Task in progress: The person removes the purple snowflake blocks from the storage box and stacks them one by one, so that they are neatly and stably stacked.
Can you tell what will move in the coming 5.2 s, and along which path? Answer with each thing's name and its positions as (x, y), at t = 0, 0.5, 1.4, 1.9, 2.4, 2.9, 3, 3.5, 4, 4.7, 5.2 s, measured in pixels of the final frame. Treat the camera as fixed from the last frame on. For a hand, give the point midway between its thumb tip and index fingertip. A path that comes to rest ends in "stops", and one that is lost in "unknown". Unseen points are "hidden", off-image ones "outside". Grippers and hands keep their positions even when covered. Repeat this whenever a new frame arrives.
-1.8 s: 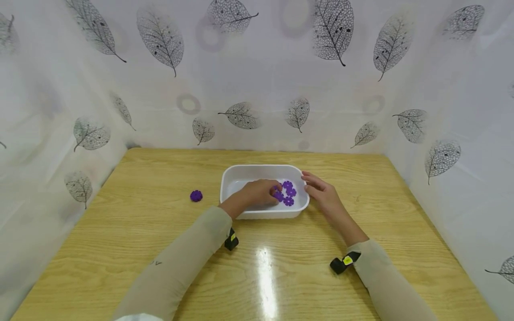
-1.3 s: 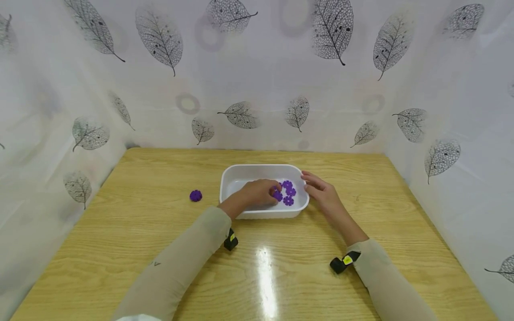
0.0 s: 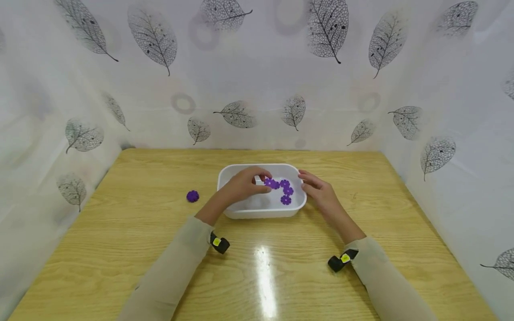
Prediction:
purple snowflake block: (269, 182) (254, 185) (200, 180) (191, 188) (191, 193) stops
left hand: (271, 185) (255, 186) (201, 180) (191, 189) stops

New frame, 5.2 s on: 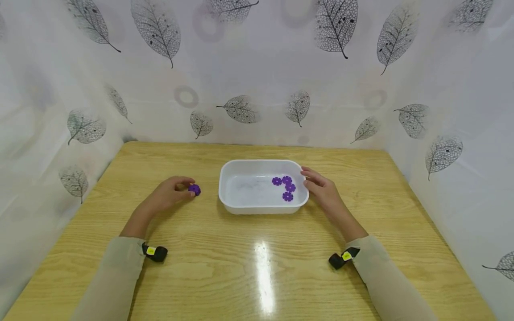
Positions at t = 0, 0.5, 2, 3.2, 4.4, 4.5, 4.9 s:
left hand: (194, 187) (194, 177) (285, 187) (288, 199) (287, 197) stops

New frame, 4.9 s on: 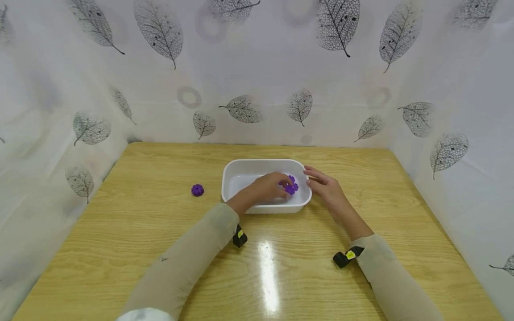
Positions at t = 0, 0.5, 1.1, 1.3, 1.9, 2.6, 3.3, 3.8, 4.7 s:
purple snowflake block: (289, 189) (282, 177) (265, 179) (259, 182) (226, 176) (199, 178) (196, 185) stops
left hand: (291, 193) (286, 179) (266, 181) (260, 183) (227, 177) (199, 178) (196, 186) stops

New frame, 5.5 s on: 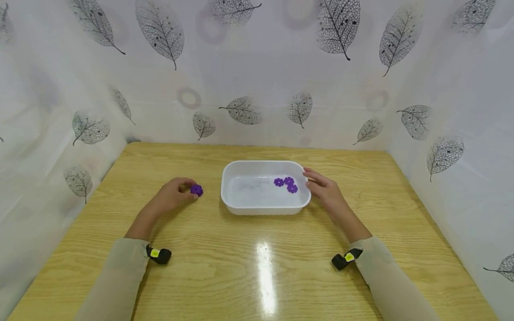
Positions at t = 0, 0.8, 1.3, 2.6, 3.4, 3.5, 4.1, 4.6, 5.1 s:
left hand: (196, 190) (196, 188) (195, 174) (279, 177) (281, 186) (281, 187) stops

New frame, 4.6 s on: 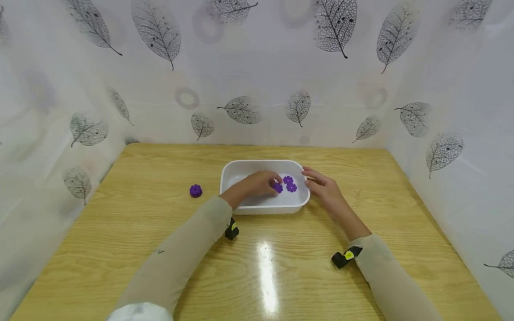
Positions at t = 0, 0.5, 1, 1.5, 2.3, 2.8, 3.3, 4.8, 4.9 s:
purple snowflake block: (278, 187) (278, 188) (278, 182) (276, 174) (252, 170) (228, 168) (208, 173) (194, 187) (194, 187)
left hand: (280, 189) (278, 190) (278, 185) (278, 176) (254, 172) (229, 169) (210, 173) (195, 187) (195, 188)

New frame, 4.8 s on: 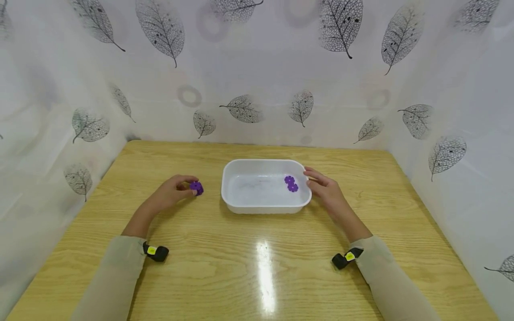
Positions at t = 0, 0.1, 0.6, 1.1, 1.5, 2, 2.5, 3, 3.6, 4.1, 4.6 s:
left hand: (196, 186) (196, 186) (196, 187) (196, 186) (196, 186) (196, 186) (196, 187) (196, 185) (204, 174) (242, 170) (276, 175)

